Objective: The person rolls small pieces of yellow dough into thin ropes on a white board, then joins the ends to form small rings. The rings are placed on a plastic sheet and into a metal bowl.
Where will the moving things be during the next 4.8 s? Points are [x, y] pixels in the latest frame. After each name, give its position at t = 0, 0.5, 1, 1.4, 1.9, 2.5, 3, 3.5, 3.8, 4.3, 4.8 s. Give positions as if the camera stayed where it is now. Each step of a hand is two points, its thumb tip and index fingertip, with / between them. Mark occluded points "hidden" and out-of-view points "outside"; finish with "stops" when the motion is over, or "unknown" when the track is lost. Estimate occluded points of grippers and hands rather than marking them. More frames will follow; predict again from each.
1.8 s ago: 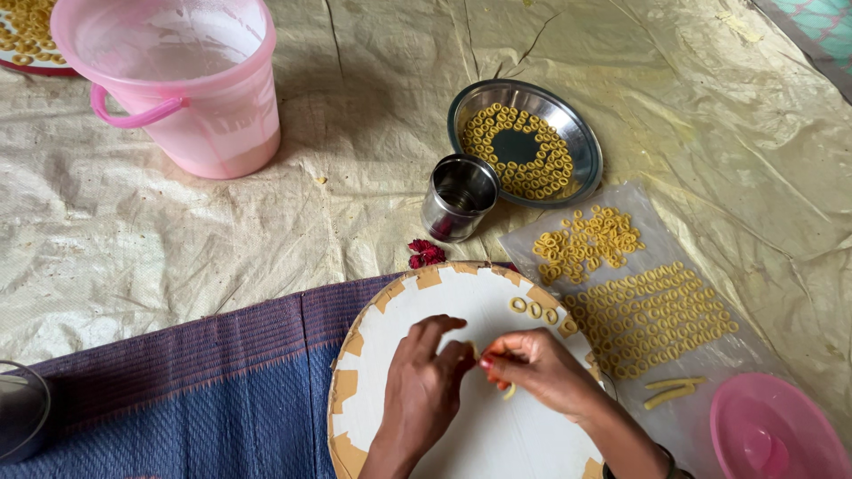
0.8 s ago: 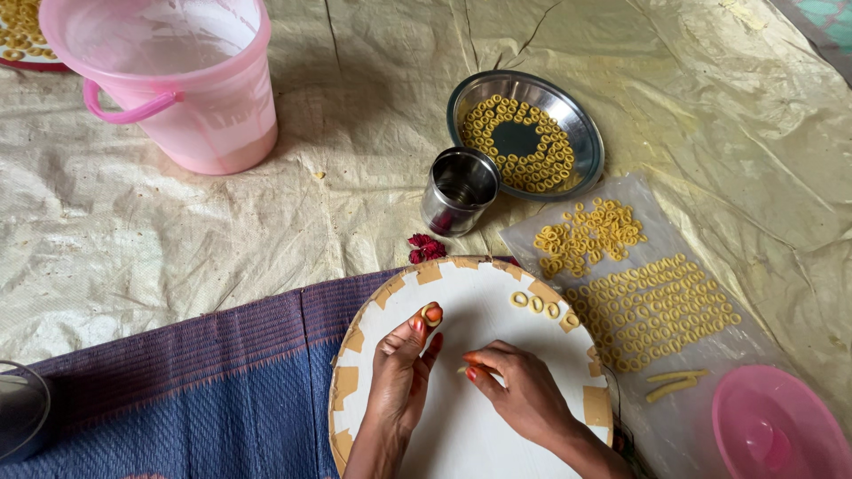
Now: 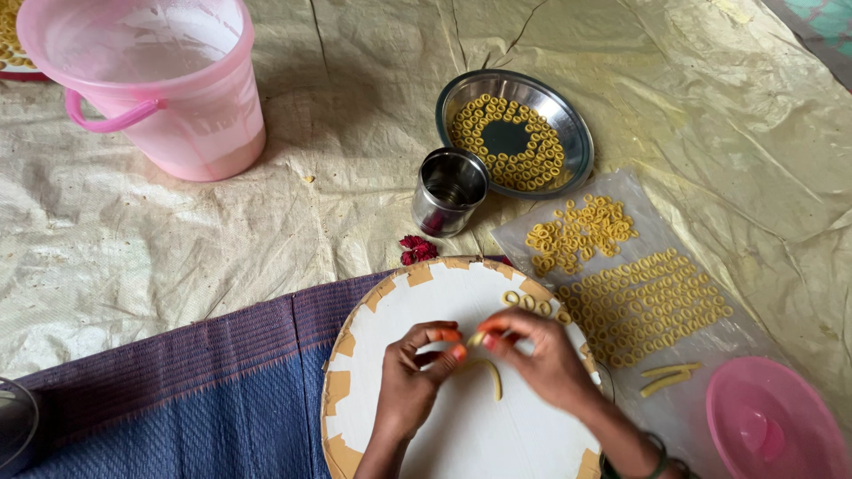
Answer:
yellow dough rope, shaped into a ring: [494, 375] [494, 375] [476, 363] [483, 341] [487, 331] [473, 342] [485, 353] [492, 349] [475, 369] [458, 385] [458, 388]
yellow dough ring: [475, 339] [503, 284] stops
yellow dough ring: hidden hidden hidden hidden hidden hidden [476, 343] [469, 344] [446, 326] [438, 324] [433, 318]
left hand: [463, 350]/[463, 338] [434, 336]/[438, 328] [426, 330]/[429, 318] [458, 353]/[471, 353] [464, 349]/[477, 352] [464, 344]/[476, 335] [477, 362]/[481, 340] [470, 362]/[467, 347] [435, 331]/[450, 322] [432, 338]/[438, 322] [423, 329]/[436, 322]
right hand: [485, 344]/[480, 334] [503, 281]/[502, 272] [490, 379]/[491, 362] [504, 351]/[503, 337] [510, 338]/[504, 327] [478, 363]/[471, 359] [490, 361]/[481, 365] [498, 356]/[492, 360] [478, 373]/[479, 375] [464, 388]/[464, 381] [462, 392]/[463, 384]

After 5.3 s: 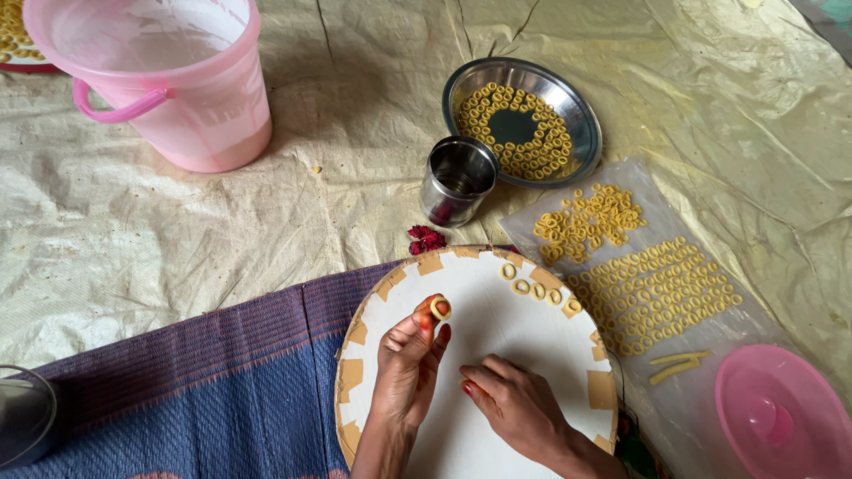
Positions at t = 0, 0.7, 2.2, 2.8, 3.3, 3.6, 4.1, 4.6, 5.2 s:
yellow dough rope, shaped into a ring: hidden hidden [481, 393] [481, 393] [479, 369] [483, 364] hidden hidden hidden
yellow dough ring: [439, 307] [437, 314] [469, 352] [496, 269] stops
left hand: [429, 320]/[440, 308] [426, 313]/[440, 311] [474, 360]/[473, 344] [416, 318]/[419, 306] [408, 314]/[415, 304] [407, 314]/[414, 303] [399, 314]/[405, 302] [396, 312]/[402, 303] [392, 313]/[400, 303]
right hand: [467, 386]/[464, 371] [470, 392]/[462, 377] [492, 361]/[471, 331] [495, 305]/[490, 288] [489, 377]/[485, 368] [479, 327]/[477, 294] [433, 351]/[428, 297] [431, 356]/[421, 301] [436, 346]/[422, 292]

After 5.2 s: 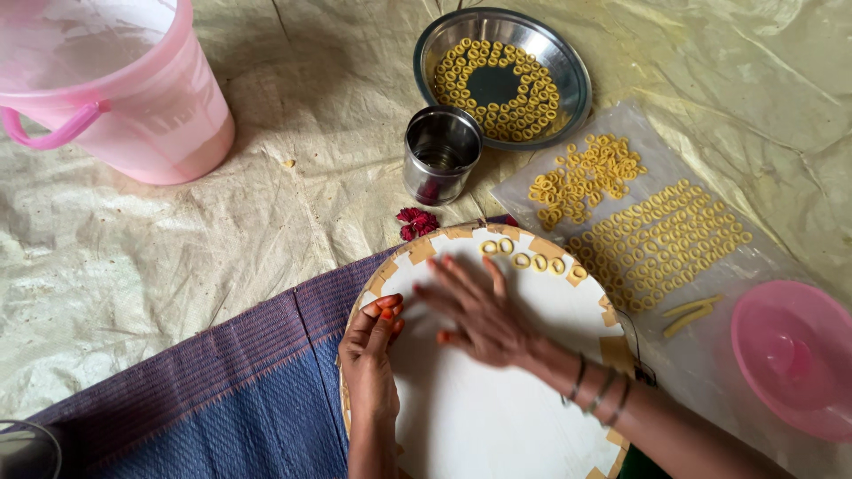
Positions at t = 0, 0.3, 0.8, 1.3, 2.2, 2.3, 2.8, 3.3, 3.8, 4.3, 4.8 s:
yellow dough rope, shaped into a ring: hidden hidden [480, 335] [488, 328] hidden hidden hidden hidden hidden [496, 316] [500, 321]
left hand: [384, 313]/[391, 302] [385, 314]/[393, 303] [384, 313]/[391, 302] [385, 313]/[393, 303] [384, 313]/[392, 303] [385, 313]/[393, 302] [383, 314]/[392, 302] [384, 313]/[392, 303] [381, 313]/[391, 302] [382, 313]/[392, 302] [405, 313]/[414, 301]
right hand: [436, 344]/[413, 287] [438, 335]/[416, 278] [439, 310]/[425, 256] [439, 295]/[424, 242] [454, 339]/[433, 283] [453, 329]/[433, 274] [447, 349]/[425, 294] [440, 334]/[417, 280] [446, 294]/[433, 244] [459, 271]/[449, 223] [515, 324]/[510, 315]

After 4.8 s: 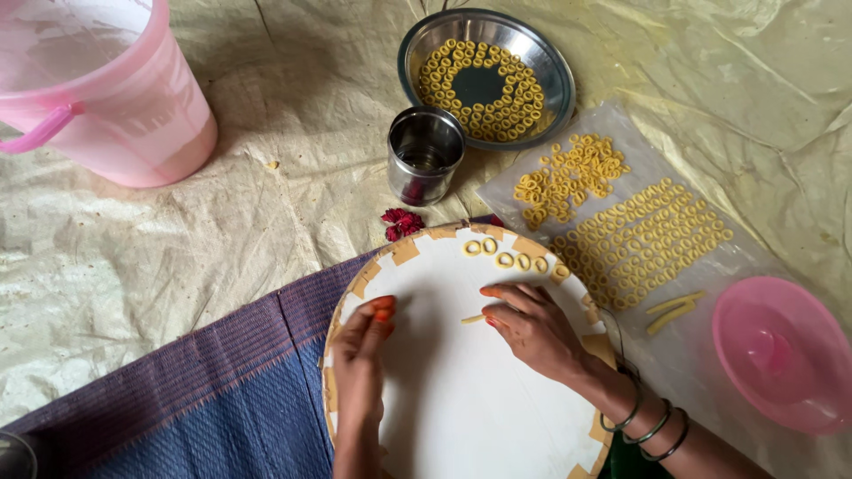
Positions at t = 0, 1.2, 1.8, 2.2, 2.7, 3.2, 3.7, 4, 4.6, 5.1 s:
yellow dough rope, shaped into a ring: [475, 319] [464, 317] [464, 315] [462, 320] [464, 329] [468, 324] [465, 322] [464, 324] [462, 325] [446, 317]
left hand: [381, 313]/[391, 301] [455, 326]/[467, 328] [460, 329]/[467, 314] [463, 334]/[466, 323] [466, 344]/[470, 334] [463, 337]/[465, 327] [460, 333]/[465, 323] [459, 331]/[464, 320] [461, 335]/[464, 328] [449, 329]/[451, 319]
right hand: [492, 322]/[487, 313] [479, 325]/[478, 318] [476, 327]/[473, 312] [475, 333]/[471, 322] [474, 336]/[458, 328] [478, 328]/[464, 318] [475, 329]/[473, 315] [475, 329]/[474, 318] [490, 316]/[482, 303] [488, 322]/[479, 312]

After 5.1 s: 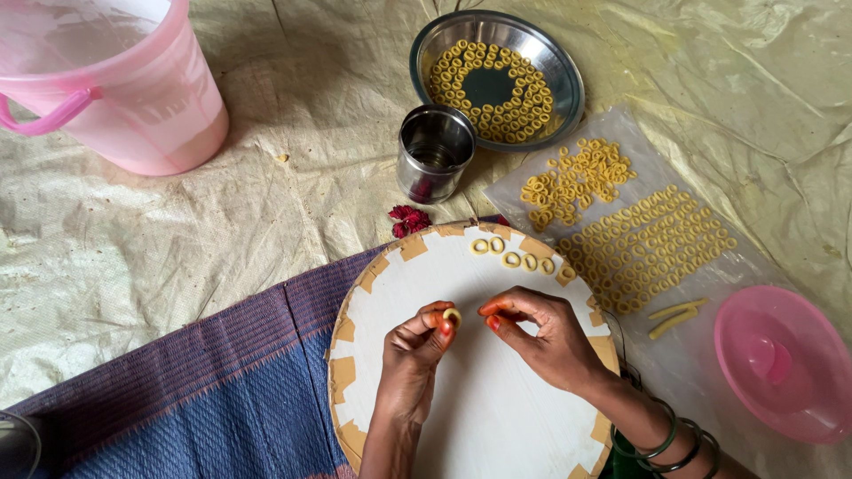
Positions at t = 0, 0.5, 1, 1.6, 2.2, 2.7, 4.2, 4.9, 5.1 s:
yellow dough rope, shaped into a ring: [451, 317] [445, 318] [446, 313] [477, 327] [506, 324] [514, 325] [610, 313] hidden hidden
left hand: [454, 329]/[456, 318] [454, 329]/[450, 326] [441, 322]/[447, 313] [468, 349]/[473, 324] [487, 342]/[465, 287] [486, 322]/[469, 281] [499, 327]/[473, 290] [492, 327]/[468, 290] [487, 326]/[466, 289]
right hand: [493, 322]/[484, 313] [491, 325]/[483, 317] [491, 326]/[482, 318] [501, 322]/[476, 329] [511, 330]/[498, 330] [523, 328]/[505, 330] [607, 312]/[607, 304] [587, 267]/[588, 257] [567, 270]/[564, 254]

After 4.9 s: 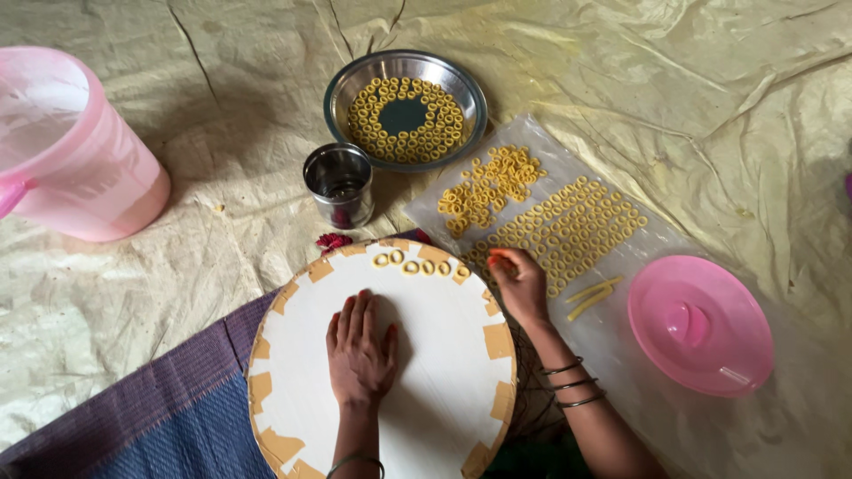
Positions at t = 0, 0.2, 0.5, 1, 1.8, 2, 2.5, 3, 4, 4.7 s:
yellow dough ring: [462, 270] [462, 270] [461, 266] [542, 305] [528, 312] [530, 312] hidden hidden hidden hidden
yellow dough ring: [443, 267] [443, 267] [443, 267] [443, 267] [443, 267] [443, 267] [443, 267] [442, 267] [586, 298] [624, 311]
left hand: [392, 325]/[369, 295] [388, 325]/[367, 295] [387, 324]/[366, 294] [385, 323]/[366, 293] [383, 323]/[364, 294] [383, 324]/[365, 294] [386, 326]/[366, 294] [386, 325]/[366, 293] [380, 321]/[365, 292] [388, 326]/[352, 305]
right hand: [490, 261]/[492, 251] [464, 266]/[460, 252] [468, 271]/[465, 262] [542, 304]/[544, 300] [528, 315]/[528, 310] [529, 317]/[528, 310] [535, 291]/[536, 281] [444, 271]/[439, 255] [590, 295]/[592, 292] [627, 310]/[627, 308]

